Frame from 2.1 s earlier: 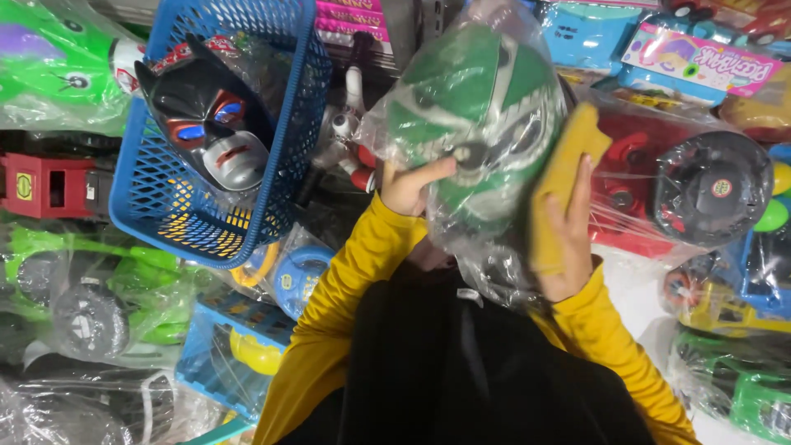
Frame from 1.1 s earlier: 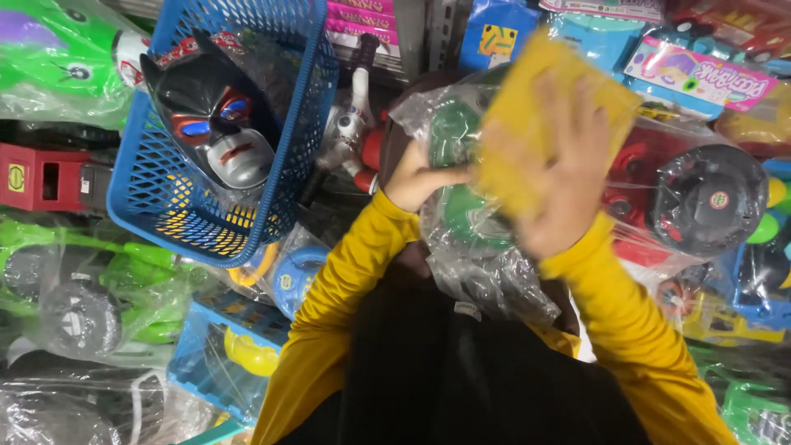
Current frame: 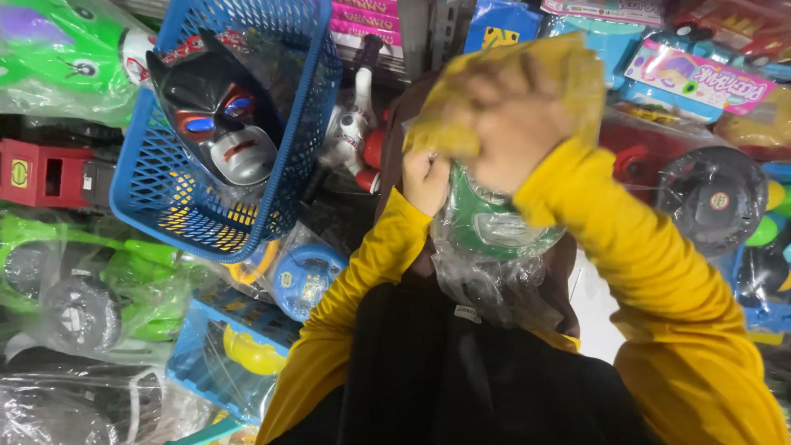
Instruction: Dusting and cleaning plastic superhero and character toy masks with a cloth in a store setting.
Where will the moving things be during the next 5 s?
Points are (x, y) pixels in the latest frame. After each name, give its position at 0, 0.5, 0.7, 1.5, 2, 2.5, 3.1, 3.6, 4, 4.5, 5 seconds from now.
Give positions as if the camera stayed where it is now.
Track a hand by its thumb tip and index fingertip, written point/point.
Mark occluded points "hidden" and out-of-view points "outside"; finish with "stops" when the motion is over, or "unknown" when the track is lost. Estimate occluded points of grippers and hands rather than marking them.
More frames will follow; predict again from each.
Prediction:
green mask in clear plastic bag: (492, 204) (511, 176) (515, 170) (497, 105) (467, 178) (538, 91) (523, 139) (508, 154) (474, 158) (519, 176) (510, 136)
folded yellow cloth: (519, 93) (529, 76) (596, 101) (533, 180) (546, 108) (518, 173) (566, 193) (586, 175) (575, 134) (547, 69) (569, 194)
left hand: (444, 153)/(451, 139) (451, 133)/(451, 116) (451, 129)/(451, 116) (442, 120)/(452, 106) (430, 127)/(453, 103) (432, 112)/(473, 114) (481, 143)/(482, 100) (459, 183)/(462, 109) (463, 184)/(464, 108) (471, 196)/(464, 119) (460, 158)/(443, 97)
right hand: (470, 172)/(426, 131) (524, 119)/(505, 76) (584, 174)/(560, 108) (474, 238)/(443, 195) (479, 155)/(475, 74) (466, 242)/(434, 208) (507, 252)/(512, 204) (535, 217)/(535, 177) (500, 193)/(482, 140) (546, 96)/(529, 67) (524, 259)/(537, 196)

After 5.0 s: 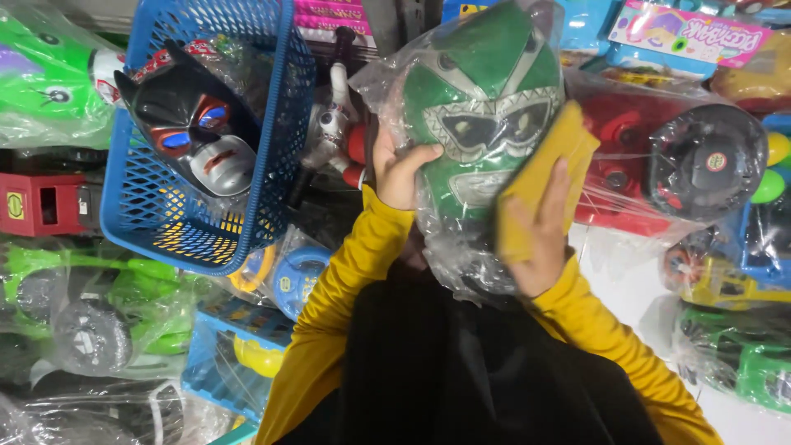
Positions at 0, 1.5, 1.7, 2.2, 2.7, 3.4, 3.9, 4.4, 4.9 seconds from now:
green mask in clear plastic bag: (484, 124) (414, 133) (439, 152) (435, 199) (423, 174) (424, 164) (412, 177) (426, 182) (423, 190)
folded yellow cloth: (548, 177) (540, 173) (621, 136) (514, 134) (585, 124) (624, 155) (621, 153) (577, 94) (738, 143)
left hand: (436, 151)/(413, 91) (371, 164)/(346, 92) (409, 199)/(376, 118) (427, 241)/(389, 170) (409, 217)/(359, 160) (396, 209)/(357, 170) (378, 217)/(348, 168) (390, 225)/(359, 171) (374, 228)/(358, 175)
right hand: (509, 247)/(516, 182) (534, 228)/(495, 206) (633, 195)/(625, 143) (545, 194)/(486, 143) (552, 182)/(532, 141) (583, 208)/(605, 168) (624, 163)/(630, 126) (556, 142)/(535, 98) (704, 189)/(716, 146)

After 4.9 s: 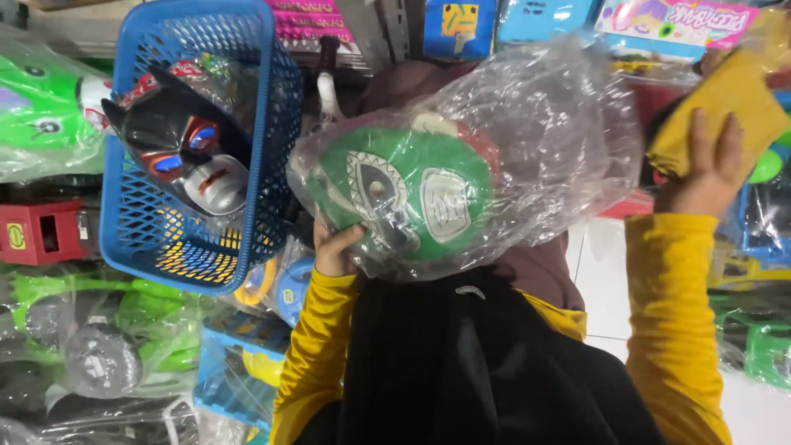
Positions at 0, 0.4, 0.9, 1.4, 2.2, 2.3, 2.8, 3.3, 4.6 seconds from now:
green mask in clear plastic bag: (408, 188) (430, 166) (521, 123) (552, 159) (510, 111) (510, 113) (493, 109) (490, 104) (510, 109)
folded yellow cloth: (721, 117) (705, 137) (705, 137) (705, 137) (705, 137) (705, 137) (705, 137) (705, 137) (744, 108)
left hand: (361, 230)/(341, 177) (377, 224)/(365, 172) (456, 210)/(364, 73) (553, 137)/(552, 82) (487, 219)/(476, 201) (476, 205)/(469, 195) (467, 160)/(464, 147) (487, 227)/(472, 164) (444, 183)/(479, 154)
right hand: (691, 166)/(700, 121) (642, 225)/(647, 166) (647, 142)/(687, 63) (689, 71)/(732, 35) (501, 214)/(560, 142) (494, 213)/(547, 144) (471, 228)/(509, 138) (509, 214)/(459, 142) (647, 169)/(666, 114)

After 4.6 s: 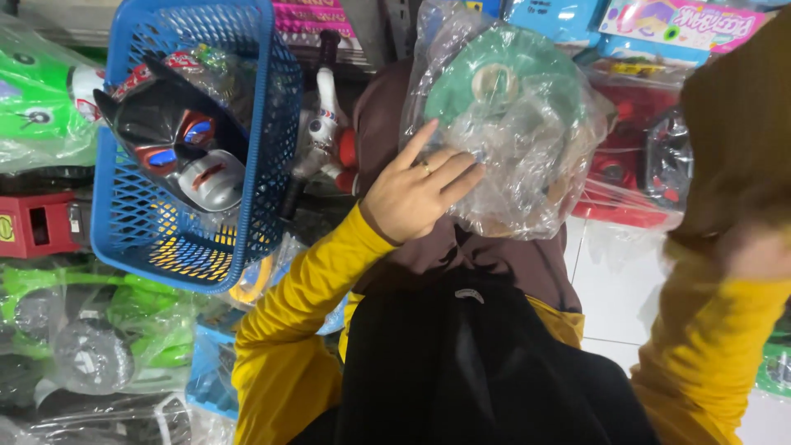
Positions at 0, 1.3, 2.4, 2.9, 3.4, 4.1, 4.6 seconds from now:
green mask in clear plastic bag: (509, 124) (488, 80) (482, 148) (532, 150) (548, 141) (554, 186) (626, 80)
folded yellow cloth: (739, 130) (534, 144) (556, 83) (731, 136) (745, 129) stops
left hand: (442, 195)/(478, 167) (451, 214)/(450, 207) (446, 210)/(466, 200) (438, 214)/(458, 203) (451, 162)/(456, 159) (581, 85)/(562, 96) (529, 98)/(504, 11)
right hand: (643, 184)/(662, 130) (532, 215)/(474, 184) (558, 144)/(502, 125) (695, 160)/(716, 137) unknown

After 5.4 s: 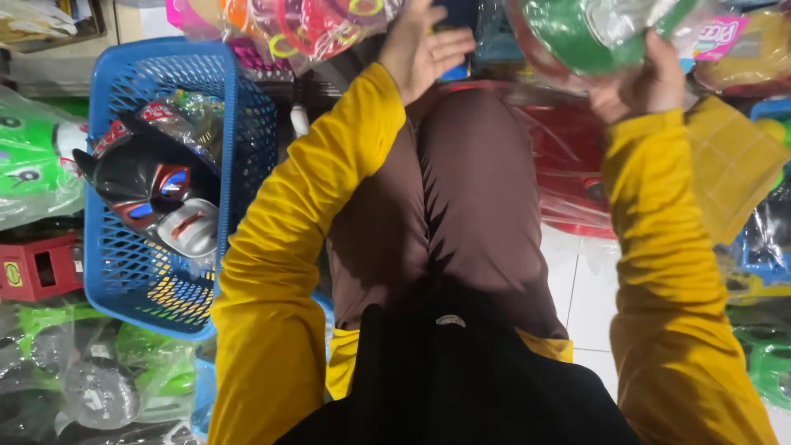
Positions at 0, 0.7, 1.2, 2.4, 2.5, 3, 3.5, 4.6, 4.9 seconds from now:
black Batman mask: (151, 189) (151, 189) (151, 189) (151, 189) (151, 189) (151, 189) (151, 189) (126, 180) (169, 184)
right hand: (648, 37)/outside outside outside outside outside outside outside (196, 127)/(176, 90) (149, 157)/(153, 129)

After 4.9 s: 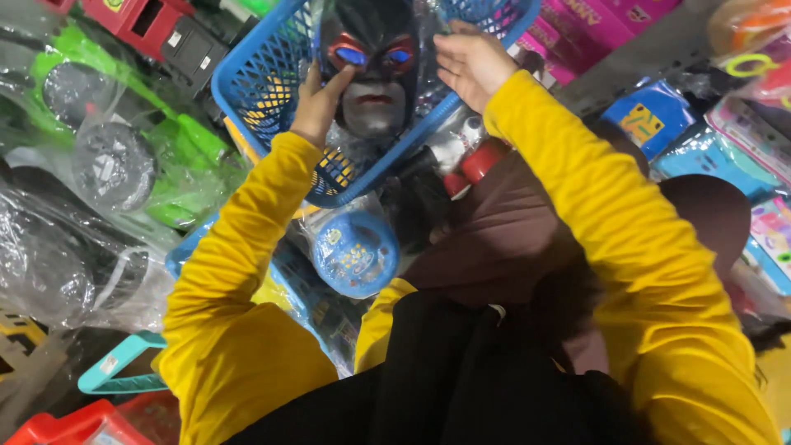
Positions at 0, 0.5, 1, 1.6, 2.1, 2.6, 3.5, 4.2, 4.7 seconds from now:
folded yellow cloth: (752, 396) (752, 396) (752, 396) (772, 390) (790, 384) (698, 353) (740, 266) outside outside
black Batman mask: (373, 62) (381, 61) (359, 40) (590, 197) (653, 239) (656, 263) (615, 264) (643, 306) (648, 296)
left hand: (346, 70)/(332, 46) (338, 67)/(319, 40) (298, 48)/(282, 0) (514, 206)/(534, 171) (609, 212)/(633, 197) (624, 268)/(649, 214) (608, 298)/(636, 226) (646, 330)/(682, 259) (629, 320)/(667, 259)
right hand: (442, 41)/(446, 20) (420, 43)/(412, 35) (443, 38)/(440, 16) (648, 269)/(654, 210) (741, 362)/outside (717, 391)/(756, 349) (725, 310)/outside outside outside

